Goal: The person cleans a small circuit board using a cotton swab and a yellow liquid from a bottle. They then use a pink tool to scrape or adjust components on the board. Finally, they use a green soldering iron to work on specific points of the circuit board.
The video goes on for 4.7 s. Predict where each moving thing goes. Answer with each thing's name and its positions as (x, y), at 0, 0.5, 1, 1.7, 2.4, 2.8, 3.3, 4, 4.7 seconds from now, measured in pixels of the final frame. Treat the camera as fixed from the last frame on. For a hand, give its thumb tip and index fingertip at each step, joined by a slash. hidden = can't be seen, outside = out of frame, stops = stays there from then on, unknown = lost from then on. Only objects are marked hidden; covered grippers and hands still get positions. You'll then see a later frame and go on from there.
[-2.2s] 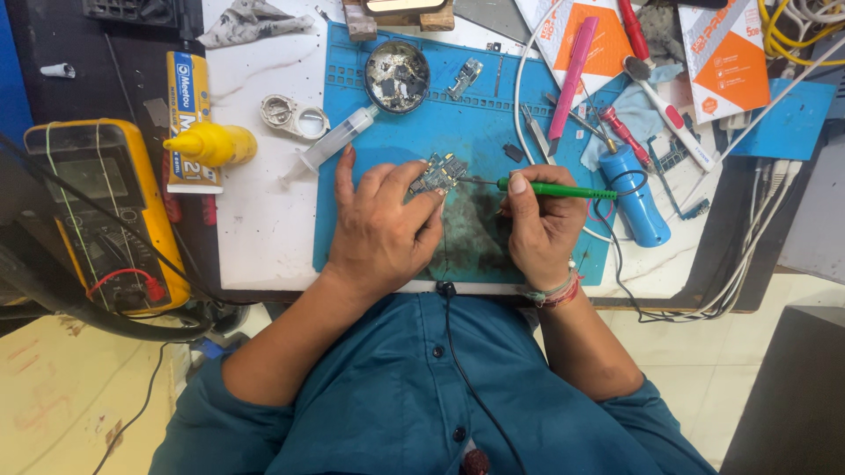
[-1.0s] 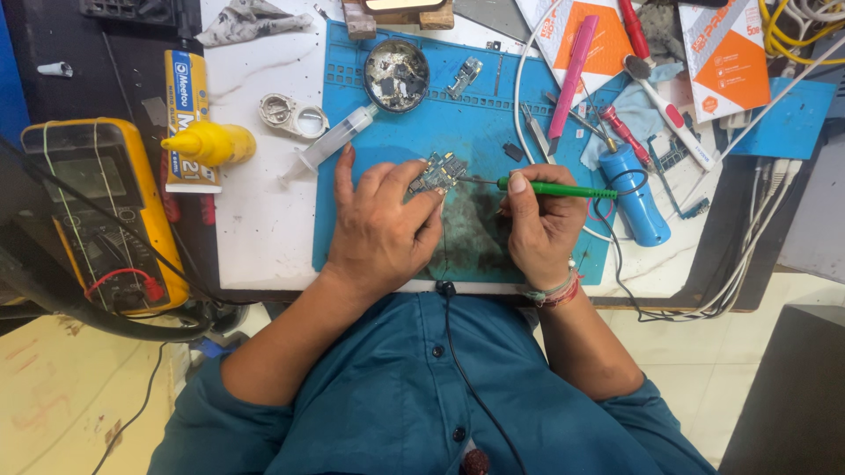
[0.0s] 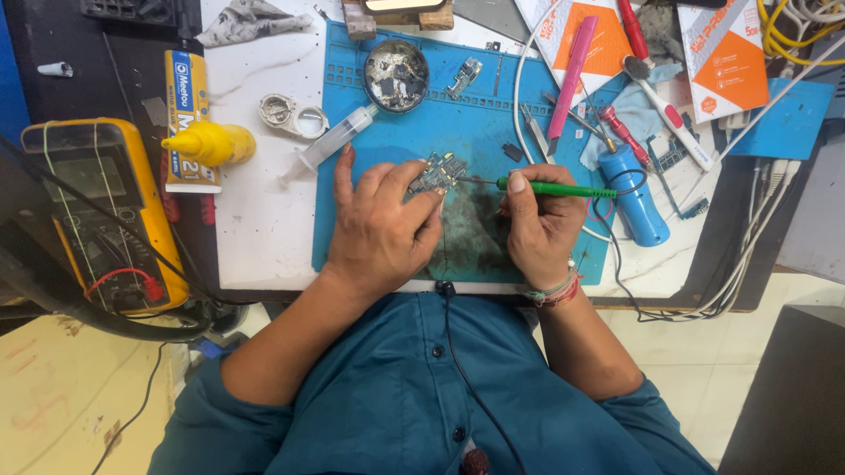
green soldering iron: (544, 189) (566, 187) (554, 214) (542, 222) (537, 193) (510, 195) stops
left hand: (438, 212)/(437, 196) (439, 206)/(432, 170) (424, 222)/(454, 164) (436, 211)/(429, 151) (433, 215)/(422, 150) (436, 222)/(401, 179) stops
right hand: (515, 179)/(517, 178) (543, 174)/(544, 168) (533, 190)/(532, 195) (524, 204)/(529, 200) (512, 177)/(512, 178) (485, 181)/(486, 182) (480, 180)/(481, 181) stops

